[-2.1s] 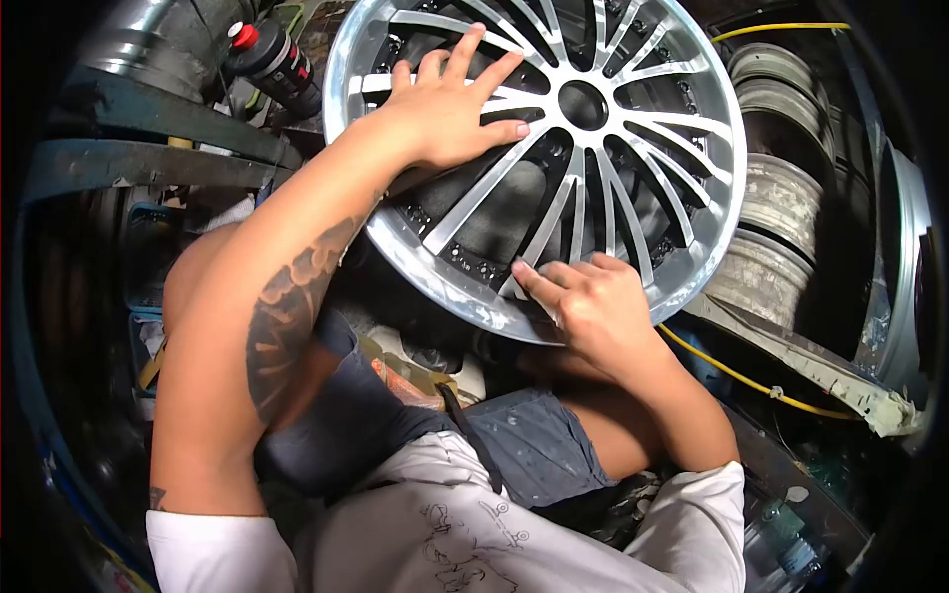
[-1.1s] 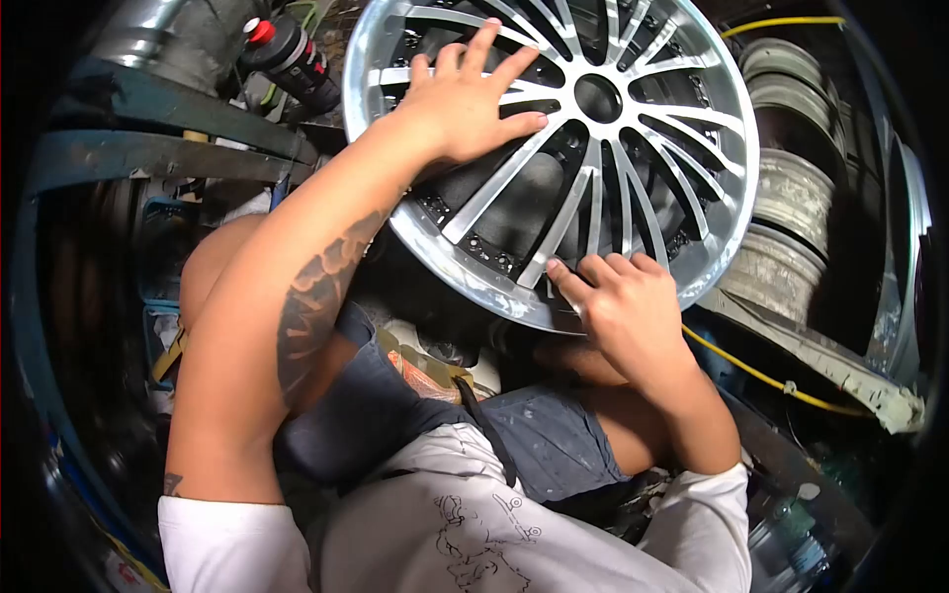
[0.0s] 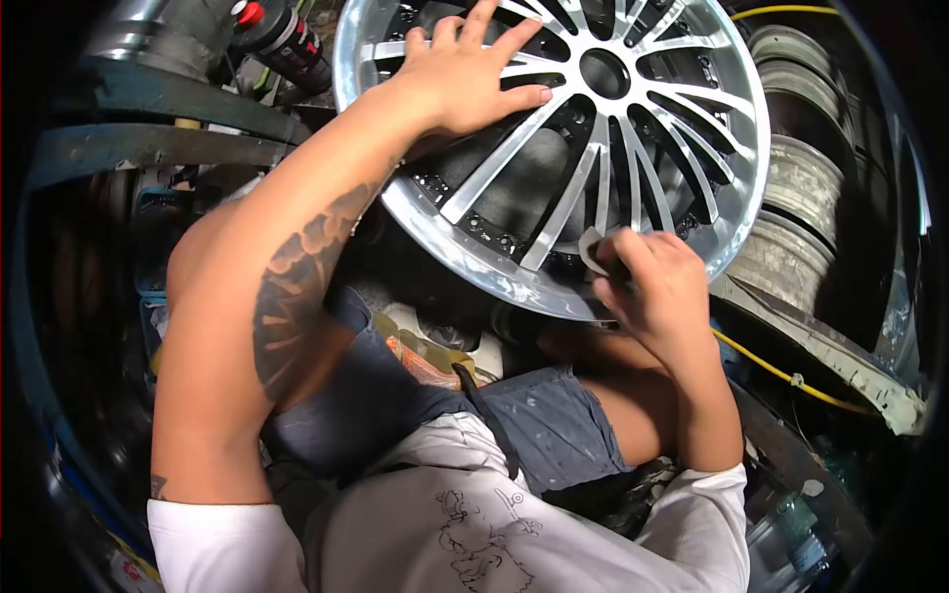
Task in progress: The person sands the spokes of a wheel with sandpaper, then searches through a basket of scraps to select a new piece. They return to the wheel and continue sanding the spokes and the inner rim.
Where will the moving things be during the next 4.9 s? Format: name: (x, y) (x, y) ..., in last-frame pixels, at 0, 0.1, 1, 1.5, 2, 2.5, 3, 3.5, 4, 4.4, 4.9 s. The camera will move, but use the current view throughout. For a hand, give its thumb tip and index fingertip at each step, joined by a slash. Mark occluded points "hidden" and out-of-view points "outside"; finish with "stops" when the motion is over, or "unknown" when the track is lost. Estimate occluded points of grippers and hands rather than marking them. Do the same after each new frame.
small gray sandpaper piece: (595, 251) (592, 254) (540, 237) (544, 248) (563, 242) (554, 234) (546, 229) (557, 244) (570, 256) (557, 245) (699, 211)
left hand: (549, 95)/(540, 23) (550, 99)/(550, 36) (544, 96)/(533, 21) (543, 94)/(534, 20) outside outside unknown
right hand: (597, 282)/(606, 256) (591, 285)/(605, 257) (583, 285)/(545, 238) (588, 299)/(553, 255) (593, 285)/(556, 250) (579, 268)/(552, 244) (579, 271)/(542, 238) (587, 272)/(551, 248) (597, 288)/(559, 256) (588, 288)/(548, 251) (687, 266)/(671, 207)

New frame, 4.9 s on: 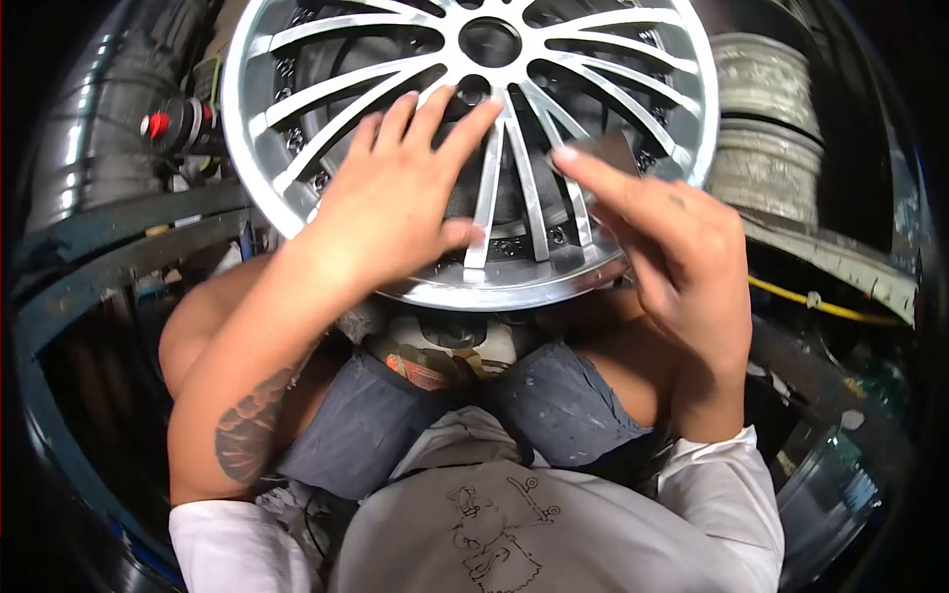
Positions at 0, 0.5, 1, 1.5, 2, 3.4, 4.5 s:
silver and black multi-spoke wheel: (479, 82) (501, 78) (503, 70) (513, 78) (510, 68) (484, 62) (478, 62)
small gray sandpaper piece: (605, 156) (576, 118) (578, 139) (624, 124) (665, 112) (662, 91) (625, 60)
left hand: (459, 205)/(486, 93) (474, 231)/(512, 95) (462, 246)/(532, 112) (473, 253)/(545, 127) (541, 229)/(554, 124) (533, 241)/(556, 199) (214, 41)/(219, 54)
right hand: (617, 221)/(561, 165) (579, 186)/(568, 152) (598, 185)/(574, 154) (649, 161)/(635, 132) (670, 148)/(660, 119) (650, 117)/(643, 77) (621, 74)/(617, 44)

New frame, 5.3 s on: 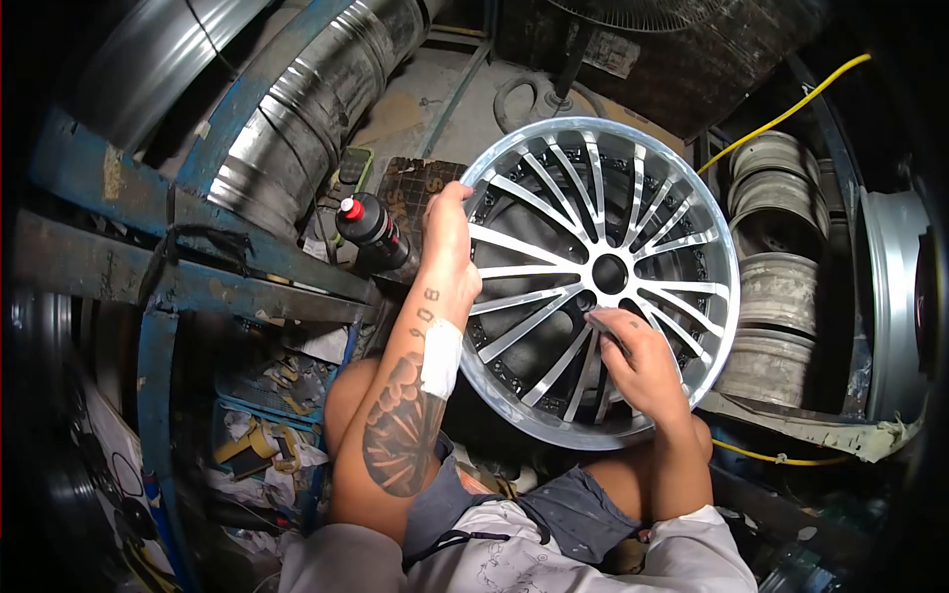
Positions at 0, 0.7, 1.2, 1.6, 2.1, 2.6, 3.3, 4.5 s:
silver and black multi-spoke wheel: (599, 279) (592, 280) (592, 280) (592, 294) (613, 315) (615, 319) (603, 323) (603, 323)
left hand: (460, 189)/(478, 194) (423, 217)/(449, 227) (416, 214)/(443, 231) (425, 238)/(437, 262) (492, 378)/(492, 381) (598, 563)/(596, 549) (594, 549)/(596, 541) (574, 590)/(578, 582)
right hand: (607, 342)/(596, 322) (564, 364)/(547, 350) (689, 311)/(691, 306) (669, 339)/(670, 327) (698, 321)/(699, 308) (699, 325)/(698, 310) (501, 521)/(510, 518) (508, 520)/(504, 514)

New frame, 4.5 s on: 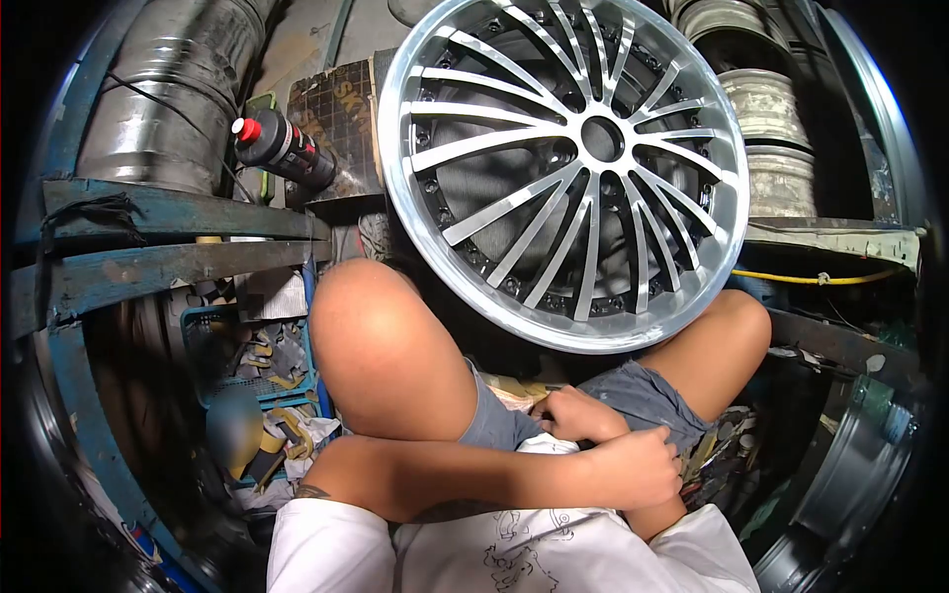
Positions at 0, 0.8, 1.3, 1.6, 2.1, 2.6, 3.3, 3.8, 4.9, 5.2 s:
left hand: (650, 488)/(651, 478) (661, 480)/(665, 468) (660, 498)/(665, 485) (668, 511)/(676, 498) (707, 491)/(713, 480) (688, 476)/(706, 455) (683, 470)/(686, 455) (631, 481)/(633, 465) (509, 254)/(577, 159) (526, 275)/(598, 173)
right hand: (545, 423)/(539, 418) (546, 419)/(547, 416) (559, 399)/(560, 393) (586, 366)/(575, 346) (551, 297)/(533, 259) (545, 300)/(530, 253) (608, 327)/(594, 287) (602, 353)/(612, 327) (588, 370)/(596, 339) (586, 368)/(592, 335)

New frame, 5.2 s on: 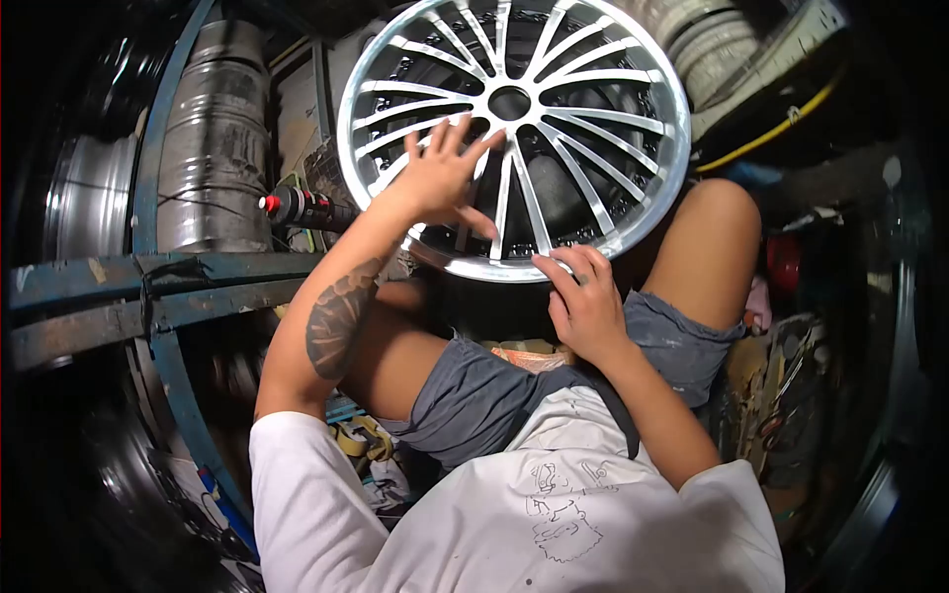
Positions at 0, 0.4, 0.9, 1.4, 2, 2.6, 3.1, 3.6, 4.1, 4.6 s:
silver and black multi-spoke wheel: (512, 125) (508, 122) (507, 120) (514, 117) (513, 117) (512, 117) (511, 116) (510, 117) (516, 109) (499, 97)
left hand: (482, 234)/(500, 131) (484, 251)/(525, 152) (491, 239)/(521, 145) (384, 107)/(351, 78) (392, 123)/(356, 82) (392, 119)/(357, 80) (392, 126)/(351, 80) (500, 261)/(492, 151) (334, 136)/(350, 141) (316, 89)/(326, 91)
right hand: (559, 296)/(540, 260) (551, 297)/(533, 260) (551, 298)/(533, 261) (513, 259)/(514, 236) (522, 268)/(528, 249) (528, 267)/(533, 253) (529, 259)/(500, 247) (570, 227)/(523, 214) (586, 99)/(607, 109) (560, 90)/(577, 93)

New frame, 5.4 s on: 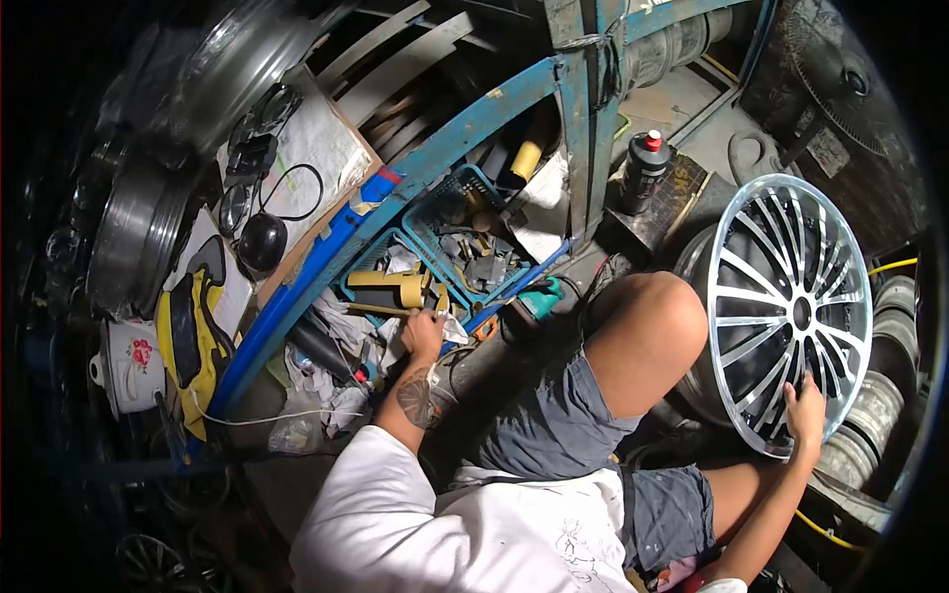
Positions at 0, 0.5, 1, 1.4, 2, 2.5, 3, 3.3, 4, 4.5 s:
blue plastic basket of scraps: (467, 240) (467, 240) (467, 240) (467, 240) (467, 240) (460, 233) (373, 175) (373, 183) (468, 246) (466, 245)
tan masking tape roll: (414, 292) (433, 295) (415, 291) stops
left hand: (443, 316)/(431, 313) (422, 303)/(423, 299) (393, 259)/(391, 259) (405, 261)/(397, 254) (529, 266)/(514, 242) (409, 199)/(399, 195) (317, 196)/(318, 197) (310, 196)/(315, 201) (416, 215)/(406, 213) (369, 264)/(363, 259)

